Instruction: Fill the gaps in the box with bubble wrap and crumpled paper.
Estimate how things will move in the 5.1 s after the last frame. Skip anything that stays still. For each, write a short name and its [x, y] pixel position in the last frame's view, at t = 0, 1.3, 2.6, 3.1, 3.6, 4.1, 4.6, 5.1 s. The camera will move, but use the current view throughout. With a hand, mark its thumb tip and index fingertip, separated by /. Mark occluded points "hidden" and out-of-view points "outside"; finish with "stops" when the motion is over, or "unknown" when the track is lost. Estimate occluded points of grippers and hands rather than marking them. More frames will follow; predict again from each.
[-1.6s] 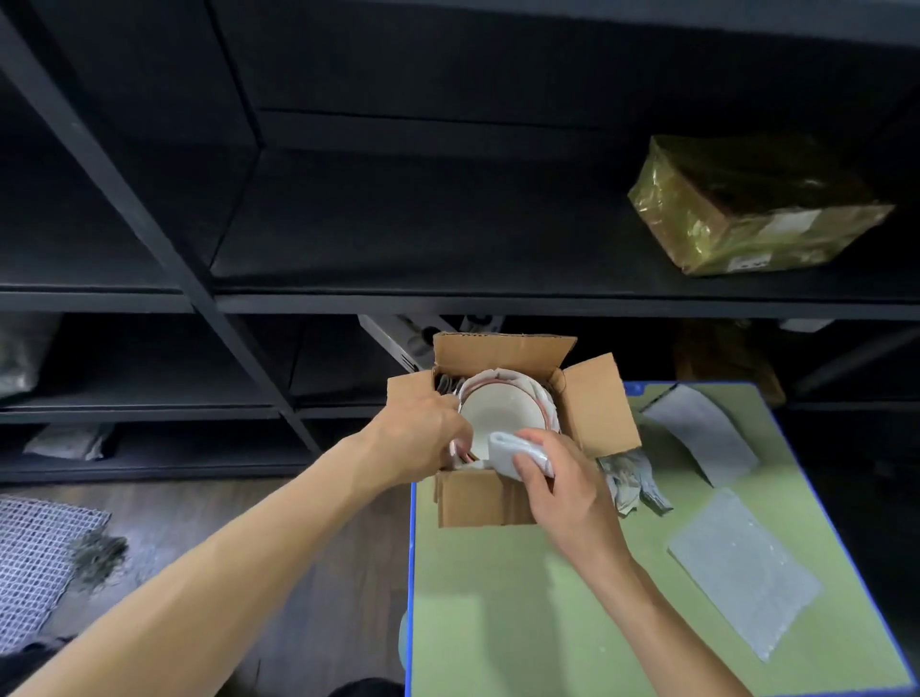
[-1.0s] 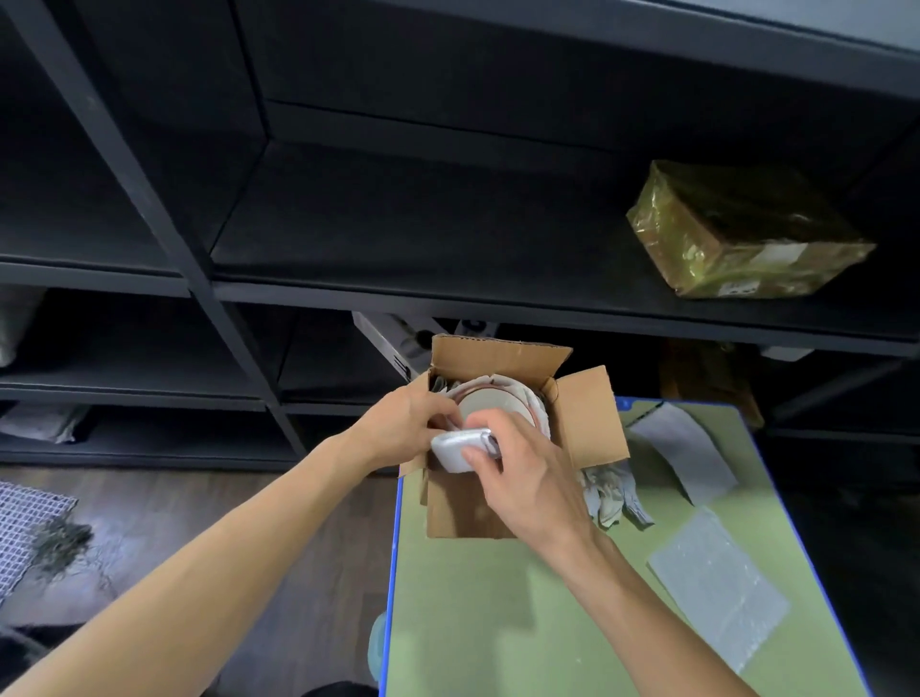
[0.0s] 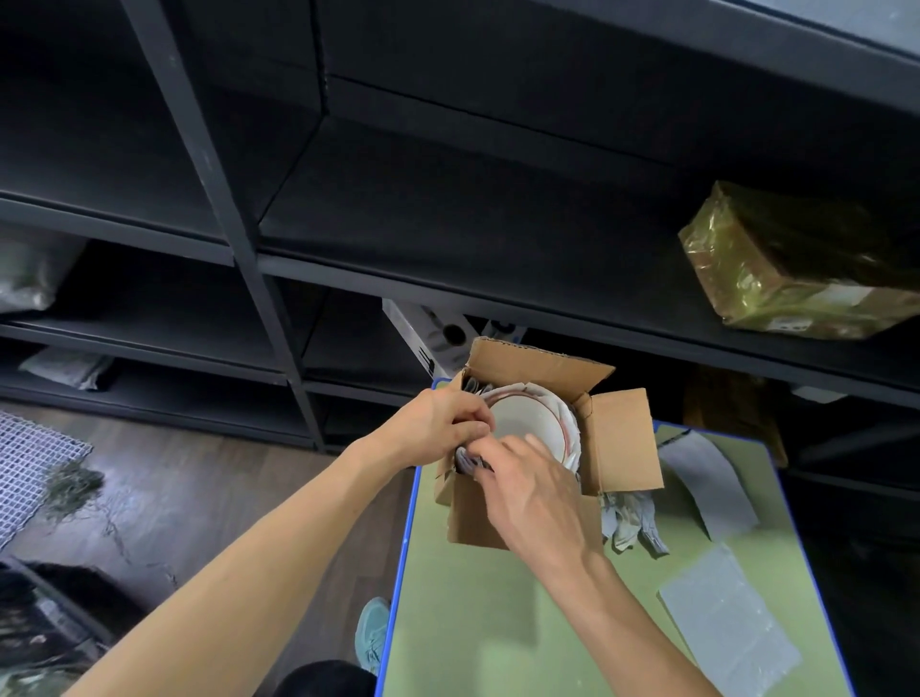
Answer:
curled white bubble wrap sheet: [710, 481] [710, 481] [710, 481] [710, 481] [710, 481] [715, 477] [742, 477] [719, 512]
left hand: [485, 426]/[492, 431] [481, 429]/[489, 435] [529, 470]/[532, 478] [693, 586]/[687, 585] [700, 525]/[694, 492] [693, 480]/[707, 449] [728, 472]/[755, 444] [712, 497]/[722, 487]
right hand: [477, 463]/[472, 458] [467, 487]/[478, 487] [582, 515]/[563, 493] [709, 551]/[694, 527] [747, 546]/[746, 521] [702, 520]/[740, 490] [752, 531]/[757, 472] [747, 518]/[739, 463]

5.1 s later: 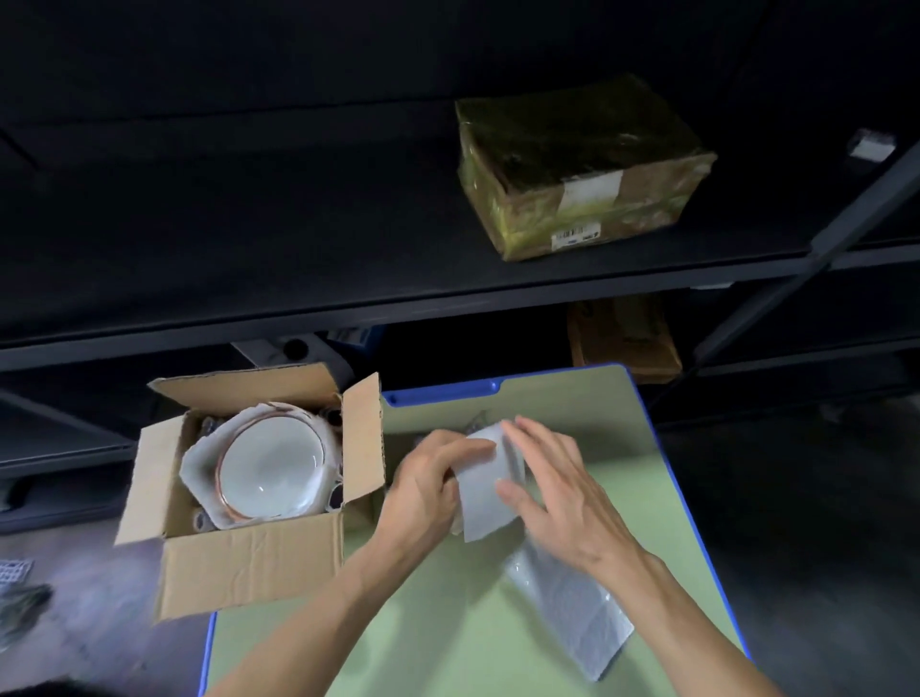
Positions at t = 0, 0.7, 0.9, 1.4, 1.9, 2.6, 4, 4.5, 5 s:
curled white bubble wrap sheet: [487, 481] [475, 489] [482, 522] [478, 535] [486, 477] [460, 502] [400, 493] [279, 510] [240, 461]
left hand: [455, 474]/[490, 451] [473, 492]/[469, 449] [471, 507]/[474, 449] [449, 525]/[465, 452] [490, 494]/[487, 505] [452, 515]/[467, 486] [382, 481]/[372, 467] [243, 506]/[241, 499] [211, 482]/[180, 499]
right hand: [499, 484]/[506, 419] [480, 505]/[483, 475] [466, 517]/[485, 490] [483, 493]/[467, 483] [489, 479]/[489, 479] [461, 493]/[476, 463] [416, 490]/[398, 486] [274, 514]/[248, 498] [242, 456]/[225, 445]

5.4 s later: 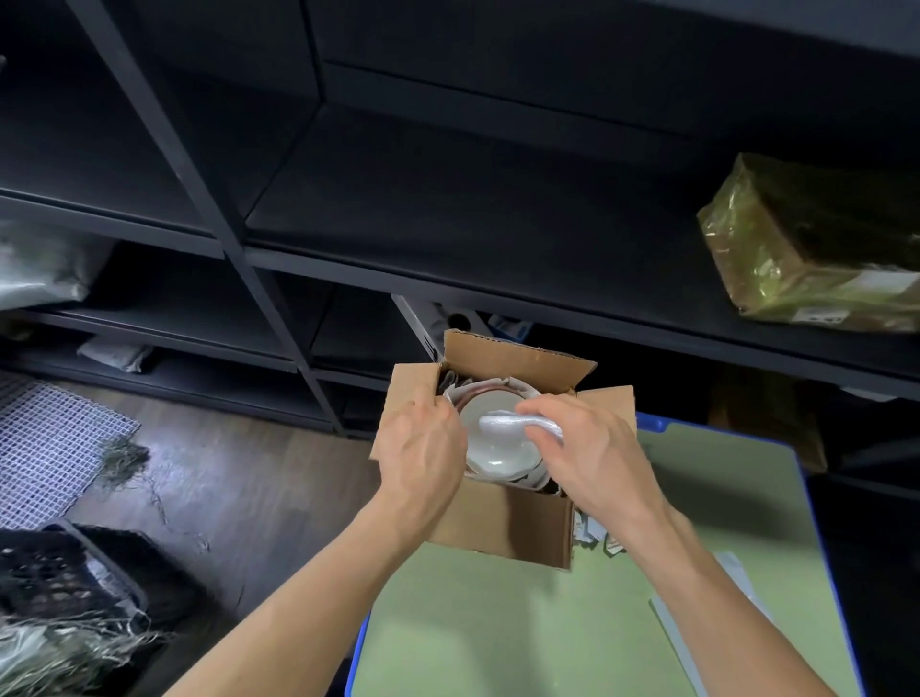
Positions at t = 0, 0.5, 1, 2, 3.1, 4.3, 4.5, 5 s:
curled white bubble wrap sheet: [519, 424] [441, 407] [446, 413] [442, 422] [440, 426] [441, 446] [445, 443] [438, 444]
left hand: [453, 415]/[437, 419] [439, 460]/[432, 469] [427, 436]/[431, 444] [434, 438]/[432, 454] [440, 448]/[439, 462] [446, 461]/[421, 488] [436, 441]/[426, 453] [428, 452]/[428, 470]
right hand: [535, 424]/[517, 406] [483, 399]/[447, 401] [477, 396]/[439, 407] [468, 407]/[446, 410] [445, 429]/[435, 428] [439, 414]/[438, 424] stops

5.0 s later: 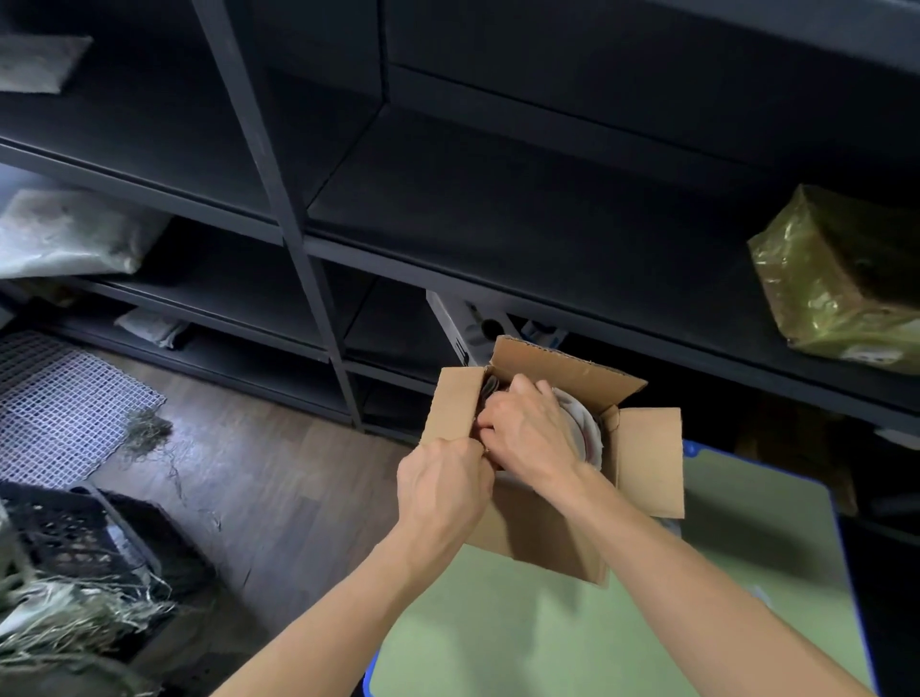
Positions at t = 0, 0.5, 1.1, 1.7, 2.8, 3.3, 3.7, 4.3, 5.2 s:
curled white bubble wrap sheet: [480, 445] [473, 445] hidden hidden hidden [476, 436] [478, 434] [481, 424] [481, 424]
left hand: [472, 451]/[469, 469] [452, 423]/[462, 421] [474, 407]/[481, 413] [473, 399]/[471, 400] [477, 421]/[472, 431] [470, 404]/[481, 406] [473, 412]/[468, 402] [539, 486]/[530, 489] [681, 609]/[680, 590]
right hand: [483, 418]/[478, 431] [469, 447]/[475, 456] [481, 452]/[478, 443] [475, 445]/[485, 439] [478, 444]/[479, 445] [496, 435]/[491, 438] [491, 426]/[492, 411] [552, 507]/[540, 496] [694, 623]/[676, 600]

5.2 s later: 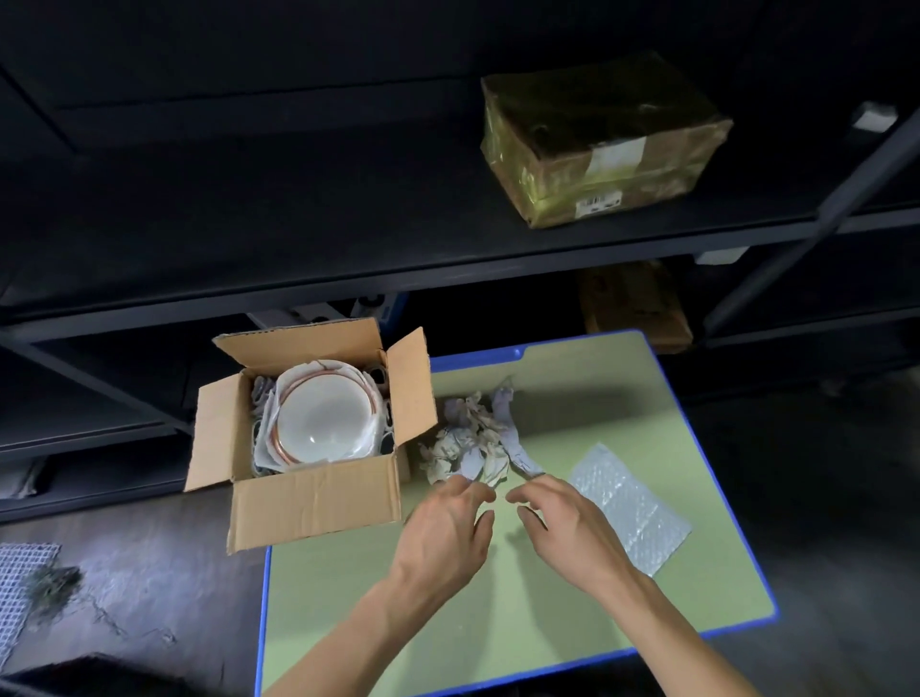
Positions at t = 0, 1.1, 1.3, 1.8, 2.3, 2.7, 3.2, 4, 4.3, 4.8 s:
cream crumpled paper wad: [492, 457] [493, 456] [502, 458] [508, 463] [394, 438] [379, 410] [334, 401] [377, 368] [380, 363] [383, 372]
left hand: [491, 503]/[495, 486] [480, 473]/[466, 428] [510, 469]/[488, 410] [495, 466]/[485, 465] [367, 438]/[370, 420] [358, 408]/[367, 379] [306, 394]/[326, 389] [345, 365]/[346, 351] [342, 377]/[357, 372] [340, 378]/[353, 372]
right hand: [522, 506]/[507, 495] [488, 422]/[485, 420] [506, 440]/[501, 435] [493, 478]/[485, 453] [395, 451]/[373, 422] [383, 420]/[364, 397] [340, 413]/[321, 401] [379, 363]/[390, 370] [380, 368]/[387, 368] [389, 365]/[387, 368]

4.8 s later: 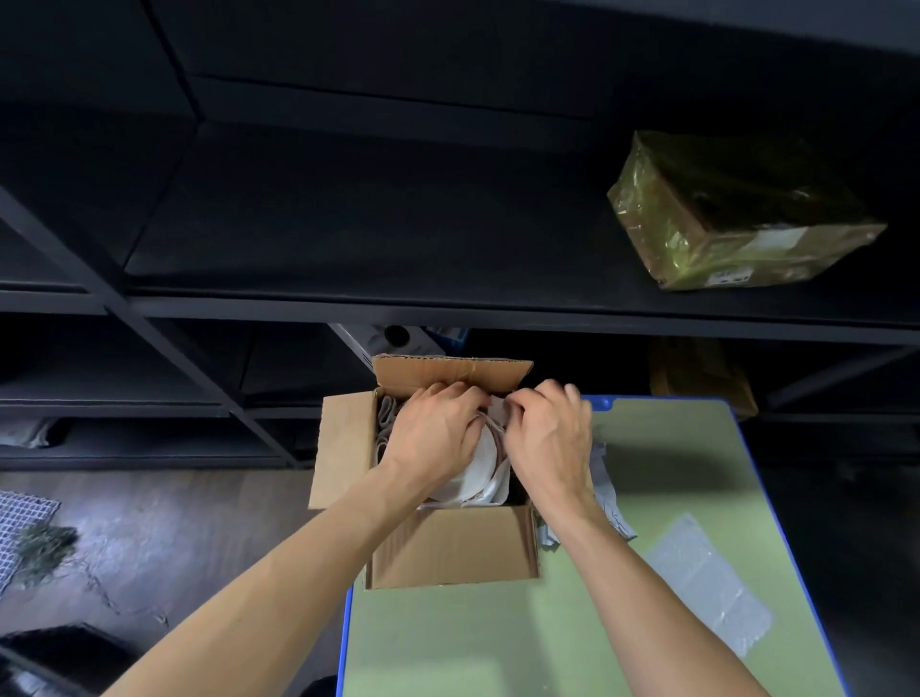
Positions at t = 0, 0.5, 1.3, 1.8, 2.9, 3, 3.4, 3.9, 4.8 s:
grey-white crumpled paper wad: hidden hidden hidden hidden [551, 509] [548, 515] [598, 531] [623, 557] [523, 486]
left hand: [477, 415]/[482, 408] [490, 415]/[484, 413] [495, 444]/[503, 432] [505, 451]/[510, 438] [589, 595]/[579, 575] [577, 590]/[565, 550] [603, 573]/[577, 505] [619, 574]/[617, 536] [501, 500]/[492, 495]
right hand: [521, 408]/[515, 410] [513, 411]/[518, 405] [529, 471]/[512, 440] [542, 475]/[524, 447] [570, 515]/[551, 473] [570, 519]/[556, 484] [621, 530]/[613, 519] [623, 575]/[614, 537] [553, 475]/[521, 477]

